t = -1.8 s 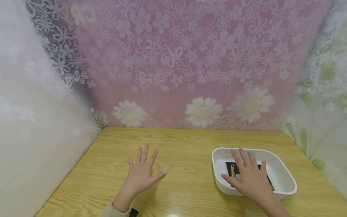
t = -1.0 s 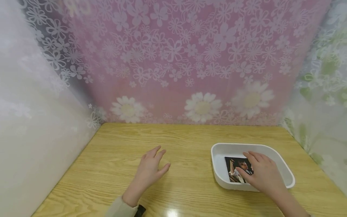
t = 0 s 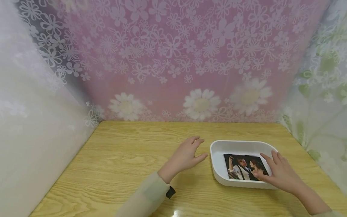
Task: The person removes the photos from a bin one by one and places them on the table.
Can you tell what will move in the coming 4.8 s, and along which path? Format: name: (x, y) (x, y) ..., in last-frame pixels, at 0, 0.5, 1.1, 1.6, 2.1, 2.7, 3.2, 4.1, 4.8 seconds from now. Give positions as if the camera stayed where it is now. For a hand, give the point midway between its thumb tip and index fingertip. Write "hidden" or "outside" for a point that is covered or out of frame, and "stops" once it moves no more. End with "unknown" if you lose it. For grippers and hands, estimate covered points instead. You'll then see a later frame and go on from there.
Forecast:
photo of a man in suspenders and a woman: (246, 168) (246, 168) (248, 166) (248, 163) (247, 163) (241, 145) (208, 133) (194, 143) (192, 149)
left hand: (210, 146) (237, 147) (237, 165) (235, 163) (234, 156) (229, 140) (199, 136) (187, 146) (187, 153)

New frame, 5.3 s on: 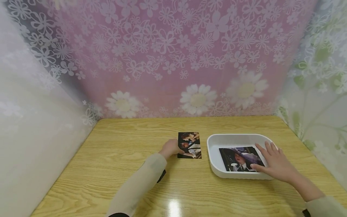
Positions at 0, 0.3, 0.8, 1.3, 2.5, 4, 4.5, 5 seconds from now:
photo of a woman in a purple hat: (242, 159) (242, 159) (242, 159) (242, 159) (242, 156) (216, 126) (179, 129) (159, 139)
left hand: (185, 151) (188, 148) (218, 137) (238, 151) (234, 151) (206, 125) (173, 133) (154, 143)
right hand: (257, 154) (263, 153) stops

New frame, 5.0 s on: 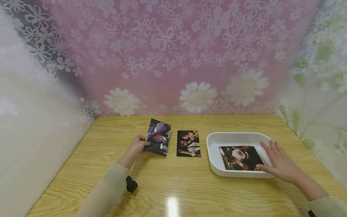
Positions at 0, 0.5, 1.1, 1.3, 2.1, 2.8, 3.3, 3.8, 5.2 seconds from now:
left hand: (153, 141) (152, 145) (154, 148) (154, 148) (171, 141) (204, 134) (225, 136) (238, 145) (235, 156)

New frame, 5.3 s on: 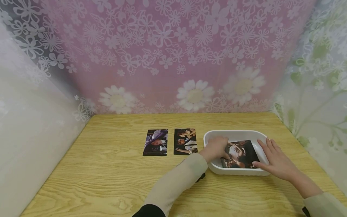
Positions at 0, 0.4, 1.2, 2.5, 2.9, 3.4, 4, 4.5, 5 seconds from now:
photo of a dancing couple: (239, 155) (239, 154) (237, 145) (182, 131) (152, 143) (127, 145) (124, 140) (129, 139) (128, 141)
left hand: (232, 152) (232, 150) (229, 136) (173, 118) (151, 125) (135, 128) (137, 127) (142, 130) (143, 132)

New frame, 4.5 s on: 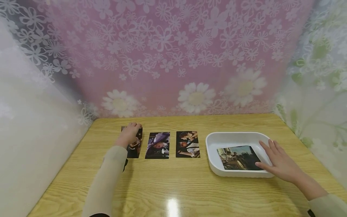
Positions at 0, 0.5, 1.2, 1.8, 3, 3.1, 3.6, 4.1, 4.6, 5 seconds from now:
left hand: (144, 132) (145, 135) (145, 136) (169, 126) (235, 142) (237, 143) (237, 154) (232, 162) (232, 158) (233, 149)

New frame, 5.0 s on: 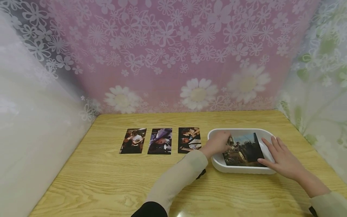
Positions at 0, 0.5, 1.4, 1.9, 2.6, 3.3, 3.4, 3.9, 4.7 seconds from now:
photo of a ship deck with blue sky: (243, 150) (234, 130) (190, 161) (192, 172) (191, 178) stops
left hand: (235, 144) (224, 124) (182, 166) (183, 178) (182, 187) (188, 170) (192, 165) (216, 143) (243, 141)

